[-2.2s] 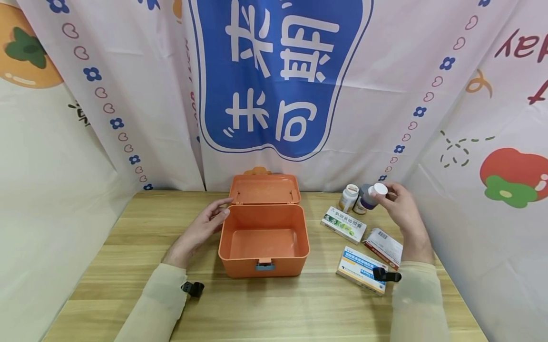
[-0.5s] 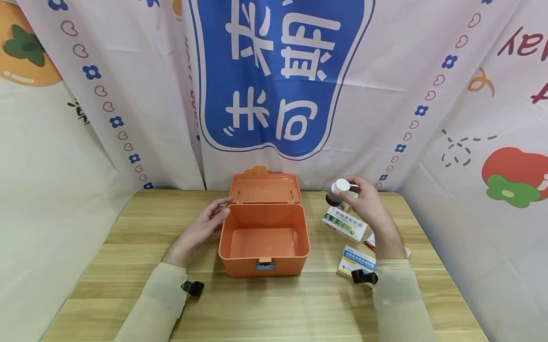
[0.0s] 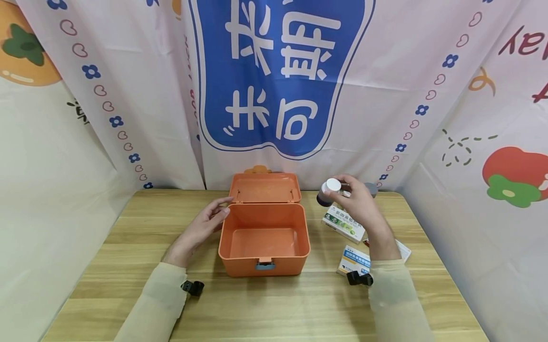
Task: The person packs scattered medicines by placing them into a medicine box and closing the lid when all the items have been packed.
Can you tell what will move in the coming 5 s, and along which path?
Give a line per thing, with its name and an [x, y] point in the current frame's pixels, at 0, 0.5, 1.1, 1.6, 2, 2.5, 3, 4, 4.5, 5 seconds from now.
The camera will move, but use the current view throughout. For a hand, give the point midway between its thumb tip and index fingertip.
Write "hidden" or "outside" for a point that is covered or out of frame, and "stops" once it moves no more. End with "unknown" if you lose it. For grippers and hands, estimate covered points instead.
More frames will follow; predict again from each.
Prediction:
white-capped bottle with dark red contents: [329, 192] [318, 193] [305, 198] [297, 203] [293, 207] [289, 211] [287, 217] [285, 227] stops
right hand: [320, 187] [309, 189] [296, 193] [288, 199] [283, 203] [279, 210] [276, 218] [278, 224] stops

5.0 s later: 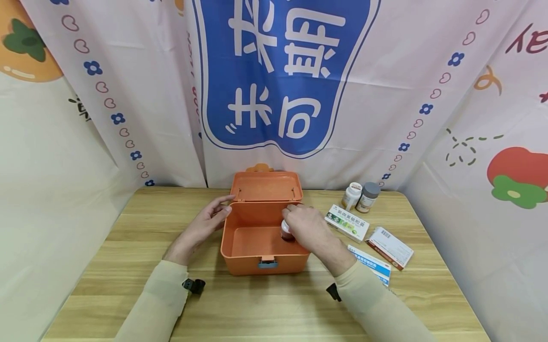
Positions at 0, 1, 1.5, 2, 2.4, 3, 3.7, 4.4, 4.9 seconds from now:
right hand: [282, 221] [284, 207] [294, 198] [306, 190] [316, 185] [332, 180] [350, 177] [364, 175] [370, 177]

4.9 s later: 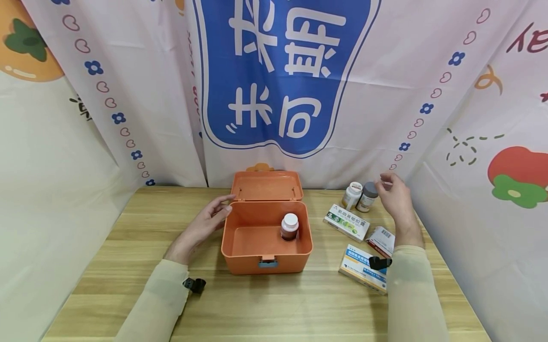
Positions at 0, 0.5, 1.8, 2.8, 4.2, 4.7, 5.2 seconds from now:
gray-capped medicine bottle: [367, 197] [367, 197] [370, 195] [374, 185] [365, 173] [357, 171] [347, 172]
right hand: [370, 177] [369, 182] [366, 187] [372, 176] [361, 164] [351, 163] [342, 164]

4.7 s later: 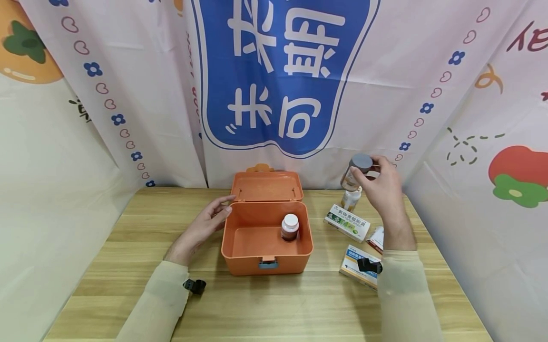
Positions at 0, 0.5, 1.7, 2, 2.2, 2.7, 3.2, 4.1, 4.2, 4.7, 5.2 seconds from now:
gray-capped medicine bottle: [356, 172] [347, 173] [314, 181] [306, 185] [300, 188] [289, 195] [280, 201] [272, 208] [272, 209] [271, 213] [270, 215]
right hand: [351, 163] [342, 164] [307, 174] [298, 179] [292, 182] [280, 189] [271, 195] [263, 202] [263, 203] [262, 207] [261, 210]

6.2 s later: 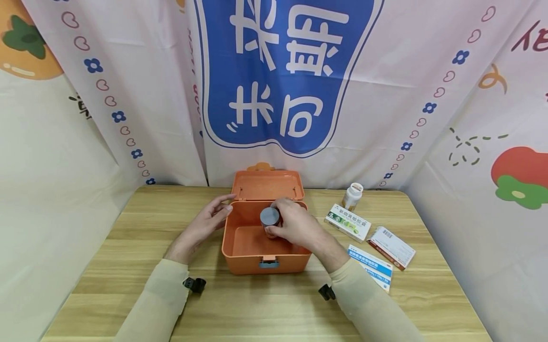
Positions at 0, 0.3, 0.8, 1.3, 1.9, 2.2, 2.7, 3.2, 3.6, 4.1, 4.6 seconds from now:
right hand: [261, 219] [261, 221] [263, 219] [264, 216] [271, 201] [279, 196] [293, 187] [310, 180] [324, 176] [337, 173] [345, 174]

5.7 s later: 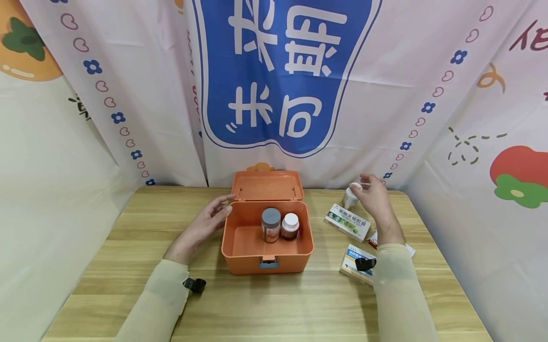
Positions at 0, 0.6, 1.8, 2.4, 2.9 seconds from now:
small white medicine bottle: [351, 196] [352, 195] [352, 189] [345, 182] [335, 179]
right hand: [348, 180] [344, 187] [345, 182] [339, 175] [329, 173]

